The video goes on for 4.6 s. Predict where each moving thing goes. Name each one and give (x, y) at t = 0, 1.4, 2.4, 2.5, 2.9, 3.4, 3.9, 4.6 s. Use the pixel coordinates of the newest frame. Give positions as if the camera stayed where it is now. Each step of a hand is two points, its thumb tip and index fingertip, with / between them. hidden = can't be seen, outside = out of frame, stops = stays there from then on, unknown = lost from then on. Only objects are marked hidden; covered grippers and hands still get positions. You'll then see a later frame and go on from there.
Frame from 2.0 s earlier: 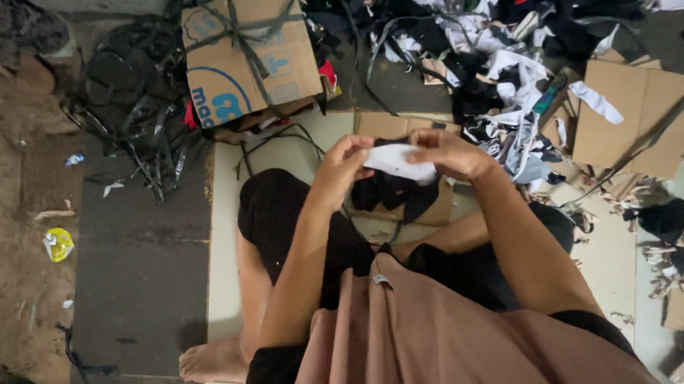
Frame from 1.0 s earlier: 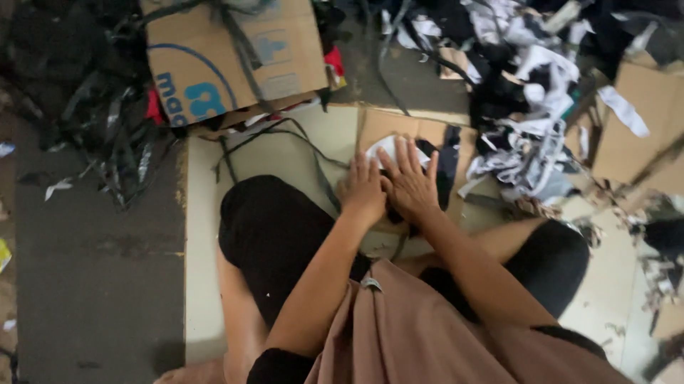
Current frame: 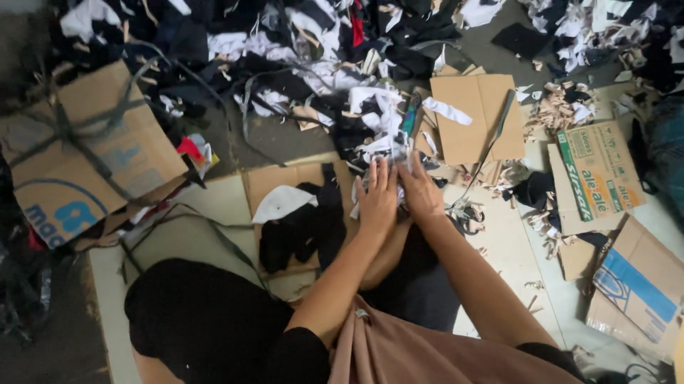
bunch of grey fabric scraps: (391, 176) (292, 189) (292, 187) (295, 186) (301, 190) stops
bunch of shredded white and black scraps: hidden (383, 174) (383, 174) (383, 174) (392, 169) (403, 163) (451, 119) (290, 233)
left hand: (390, 186)/(396, 168) (250, 220)/(235, 206) (309, 220)/(289, 201) (317, 214)/(296, 194) (363, 196)/(360, 159) (393, 180)/(397, 143) (309, 181)/(293, 155) (250, 233)/(244, 222)
right hand: (408, 181)/(397, 162) (306, 221)/(293, 195) (293, 223)/(288, 198) (302, 219)/(297, 193) (382, 181)/(372, 149) (407, 152)/(398, 144) (489, 104)/(478, 77) (300, 218)/(280, 206)

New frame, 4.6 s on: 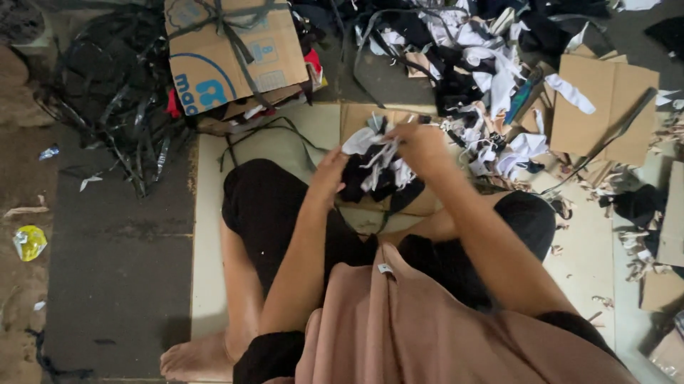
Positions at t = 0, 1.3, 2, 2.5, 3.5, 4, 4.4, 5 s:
bunch of shredded white and black scraps: (388, 163) (392, 147) (384, 138) (379, 145) (362, 136) (383, 129) (392, 124) (403, 141)
left hand: (350, 154)/(341, 147) (369, 167)/(362, 140) (373, 160)/(368, 132) (353, 150)/(347, 129) (343, 145)/(338, 125) (372, 132)/(358, 112) (393, 142)/(379, 123) (409, 162)/(393, 142)
right hand: (404, 150)/(388, 135) (401, 148)/(398, 134) (403, 130)/(409, 113) (391, 135)/(397, 123) (375, 137)/(366, 115) (394, 140)/(392, 111) (384, 154)/(381, 128) (395, 175)/(395, 148)

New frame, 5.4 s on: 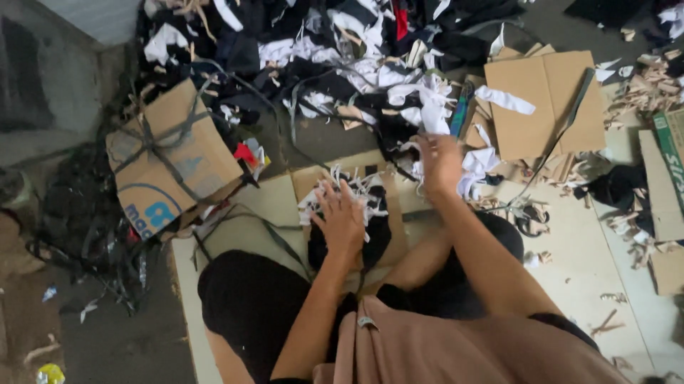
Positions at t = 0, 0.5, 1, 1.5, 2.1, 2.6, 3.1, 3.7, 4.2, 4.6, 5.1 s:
bunch of shredded white and black scraps: (347, 194) (329, 211) stops
long white fabric strip: (434, 115) (389, 149) (367, 195) (353, 193) (349, 186) stops
narrow white fabric strip: hidden (427, 118) (427, 118) (427, 118) (427, 118) (427, 118) (427, 118) (416, 134) (398, 221) (387, 198) (380, 189)
left hand: (360, 200)/(342, 180) (387, 166)/(392, 165) (356, 205)/(351, 196) (322, 208)/(313, 182) (345, 209)/(332, 191) (344, 210)/(329, 192) (342, 200)/(321, 183) (358, 184)/(349, 163) (386, 242)/(381, 215) (383, 222)/(377, 197) (377, 215)/(379, 195)
right hand: (423, 143)/(421, 143) (399, 174)/(400, 168) (371, 176)/(377, 171) (364, 199)/(374, 191) (348, 212)/(344, 189) (379, 177)/(374, 152) (446, 131)/(442, 129) (440, 117)/(445, 129) (393, 213)/(393, 205) (387, 183)/(389, 170) (388, 186)/(387, 170)

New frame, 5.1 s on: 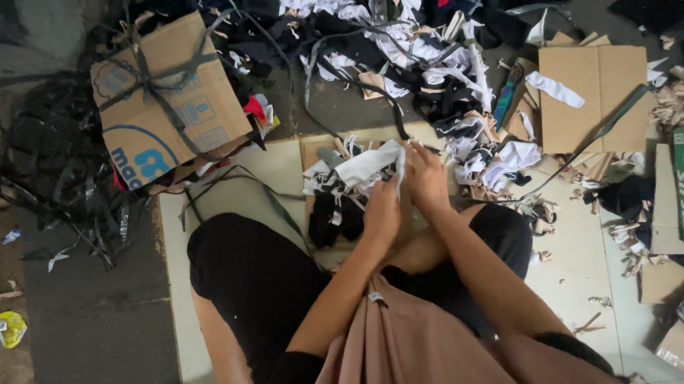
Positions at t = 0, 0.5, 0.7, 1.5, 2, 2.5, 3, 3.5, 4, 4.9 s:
wide white fabric piece: (515, 157) (515, 157) (515, 157) (506, 164) (439, 153) (394, 190) (388, 175) (390, 175) (398, 186) (389, 190)
left hand: (396, 194)/(400, 174) (390, 214)/(387, 187) (393, 209)/(392, 183) (486, 171)/(489, 149) (412, 172)/(405, 145) (381, 209)/(383, 187) (376, 244)/(387, 219) (388, 232)/(392, 201) (388, 203)/(385, 175) (328, 214)/(324, 191)
right hand: (408, 166)/(409, 148) (385, 183)/(380, 158) (392, 185)/(385, 159) (515, 147)/(521, 146) (450, 145)/(452, 142) (406, 203)/(399, 192) (369, 185)/(379, 156) (372, 181)/(380, 154) (419, 146)/(421, 136) (335, 223)/(334, 193)

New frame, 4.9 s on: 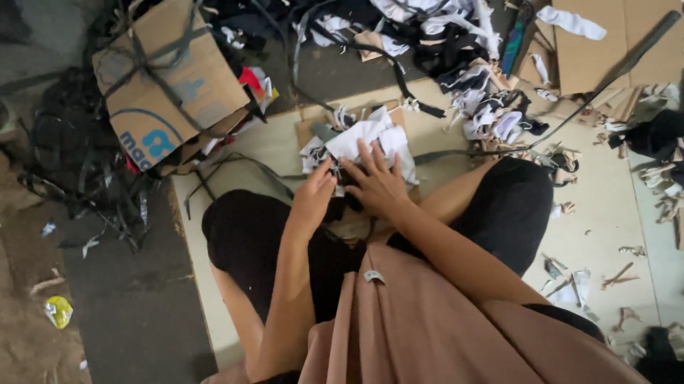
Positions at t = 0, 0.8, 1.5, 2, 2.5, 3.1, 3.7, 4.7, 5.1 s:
long white fabric strip: (358, 134) (362, 139) (352, 143) (317, 131) (329, 210) (315, 119) (311, 121) (309, 132) (309, 132)
wide white fabric piece: (398, 153) (360, 147) stops
left hand: (334, 176)/(329, 155) (388, 167)/(379, 140) (346, 163)/(342, 143) (303, 152)/(303, 152) (314, 196)/(322, 196) (294, 136)/(289, 127) (303, 131)/(294, 111) (328, 174)/(326, 153) (332, 180)/(330, 158)
right hand: (345, 190)/(341, 159) (392, 141)/(400, 135) (348, 122)/(348, 110) (332, 114)/(329, 103) (353, 213)/(346, 195) (356, 102)/(359, 91) (340, 127)/(336, 108) (331, 182)/(335, 173) (335, 169)/(337, 161)

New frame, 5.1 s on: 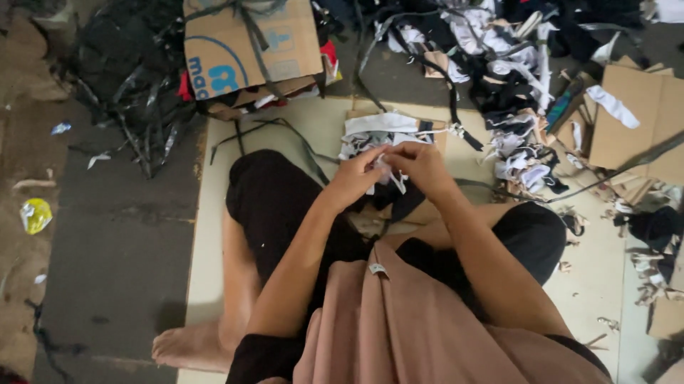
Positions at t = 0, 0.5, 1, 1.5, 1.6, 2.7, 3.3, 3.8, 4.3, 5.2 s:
narrow white fabric strip: (383, 167) (405, 160) (365, 135) (347, 143) (348, 145) (354, 129) (349, 143) stops
wide white fabric piece: (411, 142) (411, 142) (411, 142) (411, 142) (411, 142) (411, 142) (411, 142) (411, 142) (408, 148) (413, 164)
left hand: (384, 168)/(383, 149) (374, 178)/(380, 170) (370, 145)/(368, 133) (344, 153)/(350, 142) (345, 155)/(350, 145) (359, 138)/(357, 130) (349, 161)/(337, 148) (369, 184)/(353, 159) (375, 166)/(373, 150) (398, 162)/(398, 160)
right hand: (381, 162)/(384, 156) (430, 145)/(431, 145) (366, 137)/(367, 130) (352, 147)/(351, 143) (353, 149)/(352, 145) (376, 124)/(380, 112) (360, 136)/(354, 122) (359, 158)/(355, 134) (409, 167)/(409, 151) (396, 182)/(393, 178)

